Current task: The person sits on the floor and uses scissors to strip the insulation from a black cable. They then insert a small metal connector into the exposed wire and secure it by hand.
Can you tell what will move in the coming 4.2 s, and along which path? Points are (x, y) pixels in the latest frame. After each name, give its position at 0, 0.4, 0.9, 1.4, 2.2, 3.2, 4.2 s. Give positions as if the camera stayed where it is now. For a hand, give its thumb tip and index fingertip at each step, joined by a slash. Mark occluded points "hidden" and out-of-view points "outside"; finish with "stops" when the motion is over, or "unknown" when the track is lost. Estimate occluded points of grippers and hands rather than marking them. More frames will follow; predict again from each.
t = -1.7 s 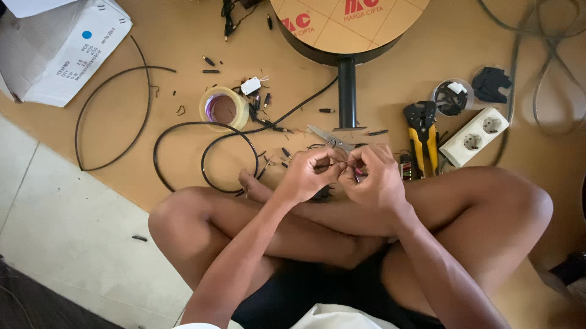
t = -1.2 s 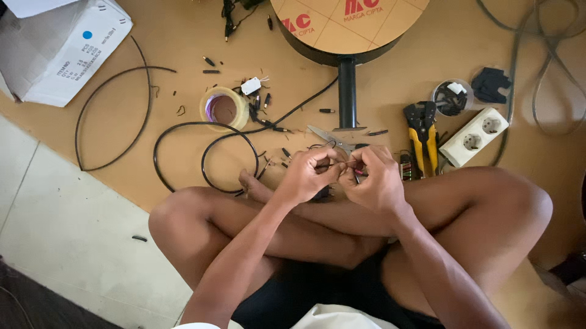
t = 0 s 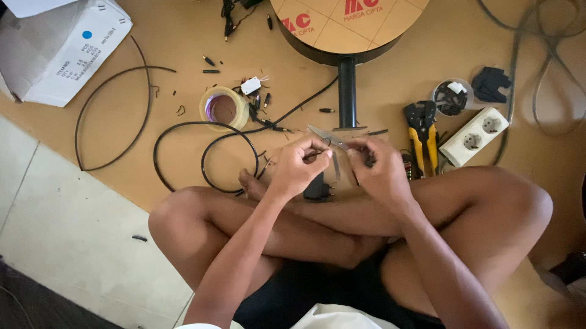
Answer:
left hand: (330, 155)/(332, 151) (337, 164)/(340, 162) (340, 166)/(345, 163) (342, 170)/(349, 164) (337, 168)/(347, 159) (320, 145)/(322, 143) (301, 130)/(305, 128)
right hand: (344, 154)/(344, 148) (345, 161)/(344, 157) (348, 169)/(345, 165) (349, 172)/(350, 170) (349, 171)/(352, 170) (336, 153)/(340, 151) (348, 154)/(348, 157)

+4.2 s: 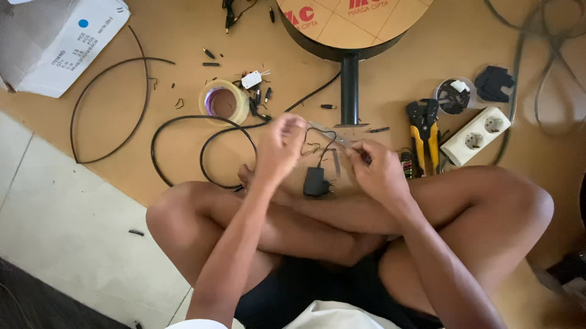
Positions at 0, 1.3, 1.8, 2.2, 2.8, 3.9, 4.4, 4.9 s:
thick black cable: (227, 122) (216, 107) (236, 116) (241, 119) (258, 106) (224, 162) (229, 170) (261, 141)
left hand: (302, 125)/(306, 123) (254, 128)/(250, 117) (269, 159)/(272, 163) (259, 164)/(257, 165) (292, 152)/(280, 150) (195, 132)/(202, 143) (269, 127)/(271, 119) (355, 171)/(356, 158)
right hand: (349, 150)/(349, 153) (336, 193)/(345, 195) (348, 185)/(348, 181) (370, 176)/(371, 175) (351, 181)/(352, 170) (391, 133)/(383, 134) (391, 141)/(394, 141) (373, 157)/(372, 139)

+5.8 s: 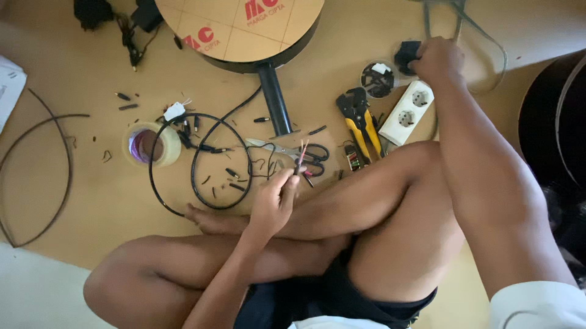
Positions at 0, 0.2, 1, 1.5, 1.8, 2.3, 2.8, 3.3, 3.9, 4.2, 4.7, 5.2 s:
thick black cable: (197, 155) (196, 154) (172, 171) (170, 176) stops
wide black heat-shrink sleeve: hidden hidden (358, 65) (293, 166) (288, 172) (295, 175) (307, 173) (310, 173) (297, 164) (291, 160) (288, 172) (286, 173)
left hand: (295, 179)/(299, 182) (294, 176)/(301, 163) (271, 169)/(281, 167) (255, 171)/(264, 171) (265, 169)/(271, 180) (272, 173)/(281, 180) (278, 180)/(282, 189) (284, 182)/(283, 169) (282, 181)/(278, 179) (266, 172)/(269, 169) (284, 182)/(277, 166) (282, 180)/(278, 170)
right hand: (410, 66)/(417, 58) (408, 66)/(417, 63) (357, 77)/(372, 73) (286, 173)/(277, 162) (284, 179)/(282, 161) (278, 180)/(269, 167) (288, 180)/(287, 178) (291, 175)/(295, 182) (295, 169)/(292, 168) (303, 156)/(289, 154) (288, 168)/(286, 171) (287, 170)/(284, 175)

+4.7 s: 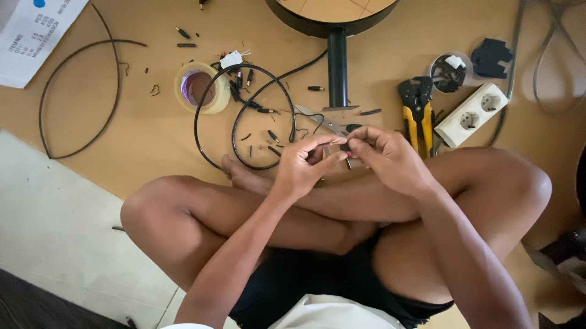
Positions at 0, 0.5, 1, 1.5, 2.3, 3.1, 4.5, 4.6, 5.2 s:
wide black heat-shrink sleeve: (348, 146) (348, 146) (356, 146) (358, 145) (365, 143) (361, 145) (359, 142) (359, 142) (344, 145)
left hand: (344, 155)/(340, 137) (343, 152)/(342, 141) (339, 148)/(336, 145) (341, 144)/(336, 140) (322, 136)/(333, 137) (327, 144)/(333, 151) (333, 145)/(335, 150) (333, 143)/(337, 151) (326, 149)/(333, 151)
right hand: (351, 142)/(346, 145) (350, 143)/(344, 148) (346, 155)/(345, 144) (345, 143)/(344, 141) (349, 141)/(353, 139) (344, 141)/(347, 141) stops

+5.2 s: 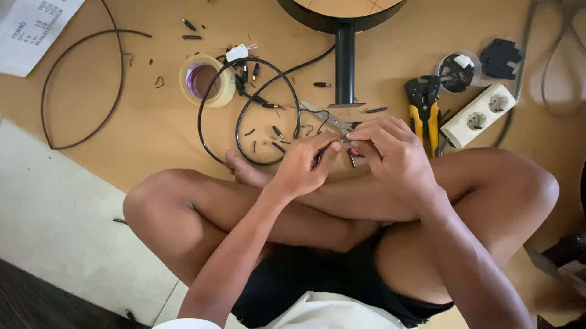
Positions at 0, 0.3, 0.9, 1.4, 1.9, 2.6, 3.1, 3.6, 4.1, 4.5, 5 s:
thick black cable: (240, 116) (241, 115) (241, 116) (239, 115) (240, 115) (241, 116) (242, 117) (244, 116) (245, 116) (244, 114) (251, 111)
wide black heat-shrink sleeve: (352, 142) (350, 143) (354, 152) (359, 137) (353, 139) (340, 148) (340, 153) (341, 159) hidden hidden hidden
left hand: (333, 146)/(340, 148) (328, 151)/(346, 152) (332, 169)/(354, 137) (353, 160)/(343, 179) (352, 169)/(350, 174) (332, 175)/(346, 139) (330, 173)/(346, 134) (337, 172)/(350, 138) (341, 147)/(352, 138) (340, 138)/(340, 130) (339, 143)/(337, 144)
right hand: (352, 139)/(354, 140) (350, 139)/(353, 141) (341, 157)/(339, 146) (354, 143)/(346, 137) (348, 147)/(345, 136) (337, 160)/(337, 149) (331, 164)/(331, 151) (330, 167)/(329, 154) (332, 166)/(332, 156) (379, 141)/(376, 134) (478, 66)/(475, 64)

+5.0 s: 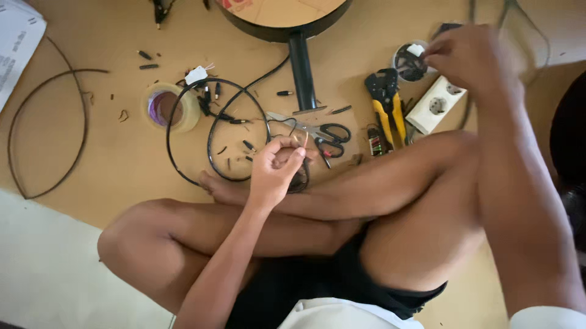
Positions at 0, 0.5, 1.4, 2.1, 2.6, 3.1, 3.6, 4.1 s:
small black heat-shrink tubes: hidden hidden hidden (392, 60) (360, 113) (334, 133) (334, 138) (326, 139)
right hand: (426, 55)/(423, 53) (429, 73)/(424, 71) (411, 73)/(417, 66) (391, 59)/(400, 47) (366, 116)/(355, 107) (363, 142)/(327, 120) (365, 146)/(323, 125) (336, 133)/(327, 133)

